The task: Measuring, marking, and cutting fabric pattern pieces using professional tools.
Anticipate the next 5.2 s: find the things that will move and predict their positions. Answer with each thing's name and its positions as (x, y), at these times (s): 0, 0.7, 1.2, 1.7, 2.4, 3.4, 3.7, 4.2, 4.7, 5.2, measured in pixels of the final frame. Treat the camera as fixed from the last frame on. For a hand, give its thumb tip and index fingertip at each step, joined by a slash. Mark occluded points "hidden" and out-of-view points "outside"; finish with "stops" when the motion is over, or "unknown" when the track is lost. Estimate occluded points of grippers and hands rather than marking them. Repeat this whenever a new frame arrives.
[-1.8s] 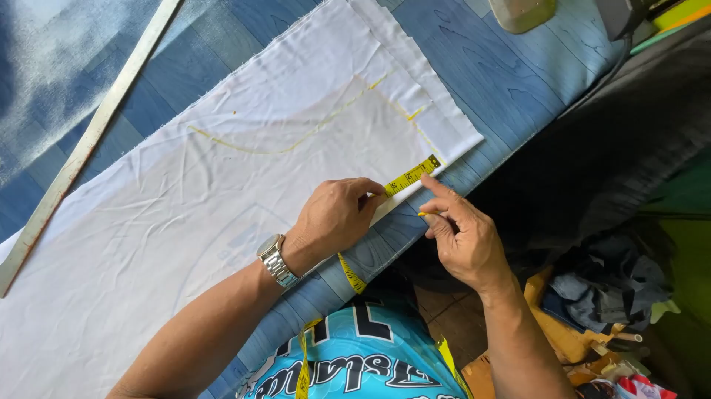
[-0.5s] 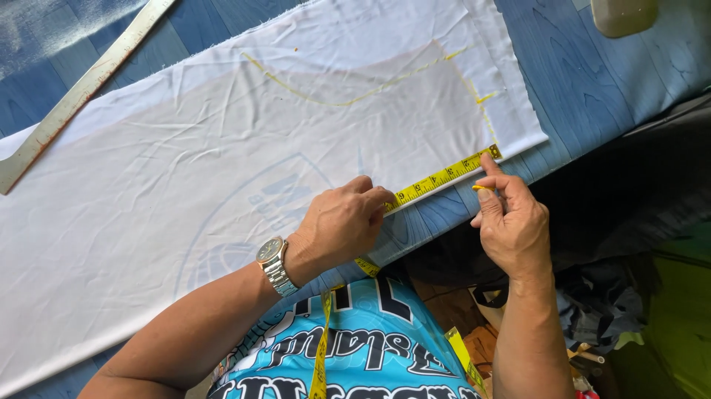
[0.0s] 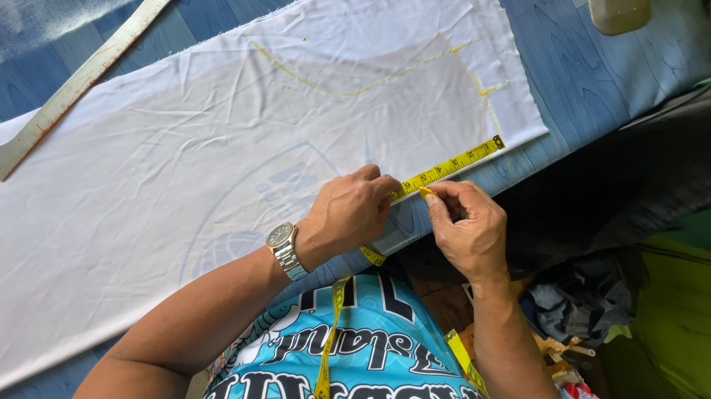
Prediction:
yellow measuring tape: (428, 178) (428, 179) (427, 179) (413, 279) (303, 325) stops
yellow tailor's chalk: (425, 191) (414, 195) (405, 194) (528, 258) (432, 194) (418, 187) (416, 186) (416, 176) (419, 162) (433, 138)
left hand: (386, 202)/(395, 193) (384, 201)/(394, 194) (385, 201)/(394, 193) (413, 366)/(396, 347) (392, 229)/(397, 205) (391, 224)/(396, 194) stops
right hand: (427, 194)/(432, 184) (419, 198)/(418, 191) (408, 200)/(407, 194) (532, 259)/(536, 247) (436, 199)/(441, 181) (421, 193)/(424, 182) (419, 191)/(421, 182) (421, 181)/(419, 169) (422, 164)/(426, 159) (435, 141)/(442, 135)

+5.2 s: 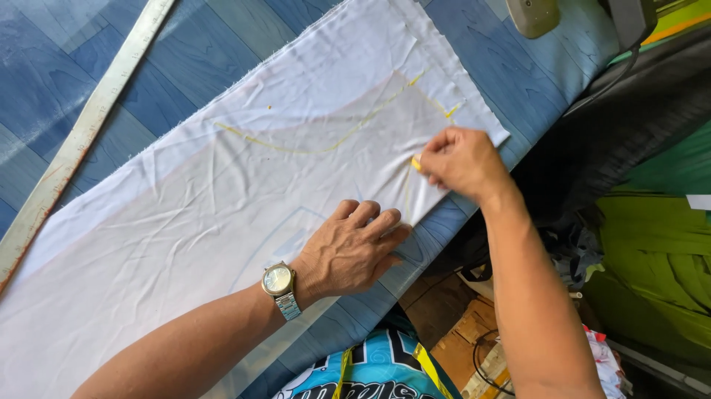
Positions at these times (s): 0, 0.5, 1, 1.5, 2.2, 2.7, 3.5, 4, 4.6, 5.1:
yellow tailor's chalk: (417, 164) (433, 143) (456, 160) (426, 218) (423, 191) (422, 185) (432, 159) (422, 174) (422, 153) (451, 119)
right hand: (420, 167)/(424, 159) (442, 140)/(441, 135) (457, 157)/(462, 146) (433, 217)/(425, 208) (431, 194)/(429, 182) (429, 186)/(428, 179) (437, 158)/(444, 157) (428, 172)/(430, 169) (434, 149)/(432, 146) (459, 117)/(459, 112)

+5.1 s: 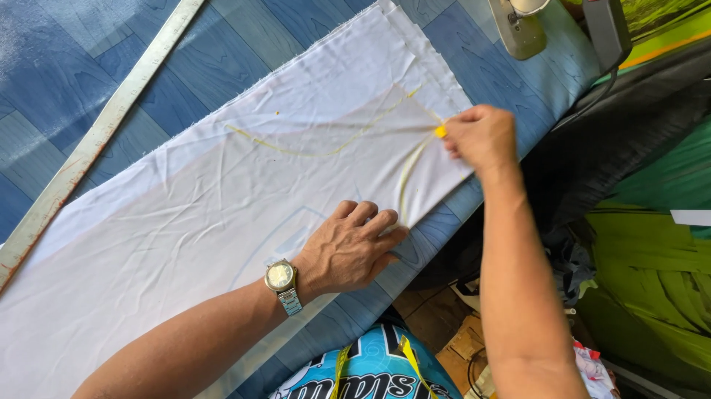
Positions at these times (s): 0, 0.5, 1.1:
yellow tailor's chalk: (441, 131) (450, 122) (497, 98)
metal L-square ruler: (96, 136) (96, 136) (2, 238)
left hand: (397, 256)/(400, 235) (396, 258)/(399, 236) (143, 109)/(136, 84)
right hand: (449, 129)/(449, 124) (464, 118)/(462, 114) (500, 97)/(502, 88)

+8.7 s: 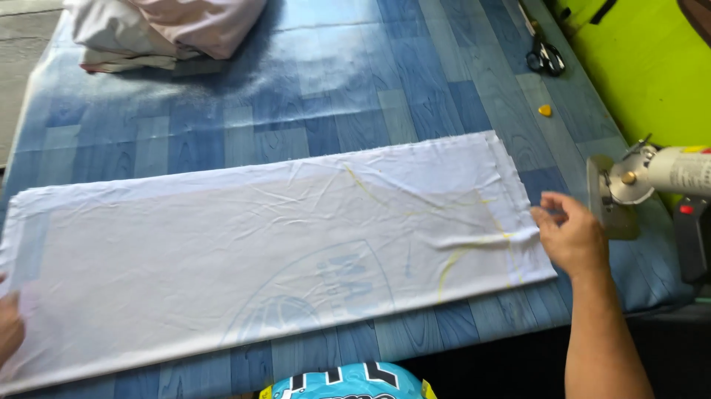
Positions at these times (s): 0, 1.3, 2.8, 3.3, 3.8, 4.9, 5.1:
folded white fabric: (278, 260) (288, 236) (335, 210) stops
electric rotary fabric cutter: (667, 175) (667, 175) (667, 175) (691, 165) (706, 227) (656, 361) (643, 362)
left hand: (22, 271)/(21, 253) (58, 206)/(68, 198) unknown
right hand: (533, 212)/(540, 196) (494, 133)/(493, 114) outside (672, 212)/(677, 214) (665, 255)/(659, 270) outside outside/(610, 397)

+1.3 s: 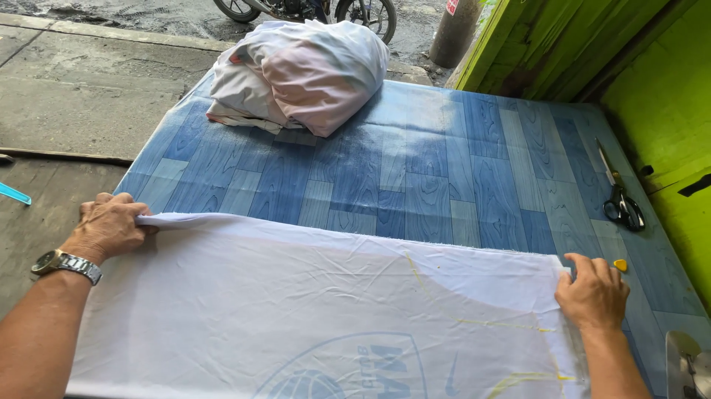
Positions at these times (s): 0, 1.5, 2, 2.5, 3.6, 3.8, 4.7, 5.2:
folded white fabric: (328, 316) (381, 311) stops
electric rotary fabric cutter: (691, 371) (691, 371) outside outside outside outside outside outside
right hand: (564, 277)/(565, 257) outside outside outside outside outside outside outside

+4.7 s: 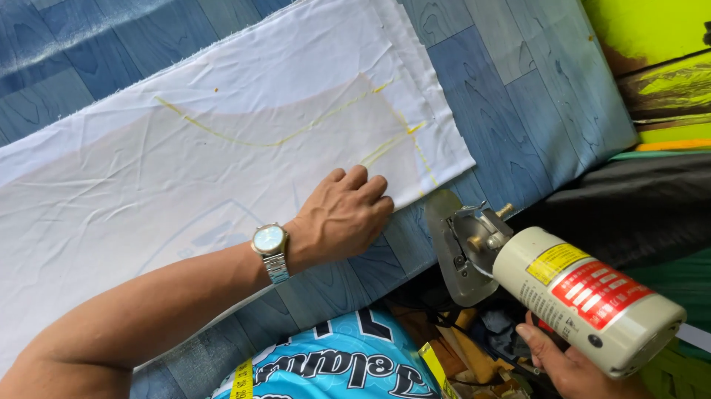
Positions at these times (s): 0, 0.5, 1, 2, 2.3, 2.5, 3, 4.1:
electric rotary fabric cutter: (561, 288) (558, 284) (552, 274) (545, 271) (541, 268) (540, 267) (538, 265) (518, 242)
left hand: (391, 221)/(377, 211) (362, 216)/(365, 205) (355, 218)/(365, 209) (352, 217)/(363, 210) (353, 217)/(362, 209) (352, 218)/(362, 210) (352, 216)/(361, 208) (353, 211)/(362, 202)
right hand: (522, 331)/(532, 318) (517, 325)/(526, 309) (508, 318)/(513, 299) (497, 321)/(502, 308) (493, 315)/(500, 309) (491, 313)/(499, 307) (488, 310)/(493, 298) (461, 285)/(469, 279)

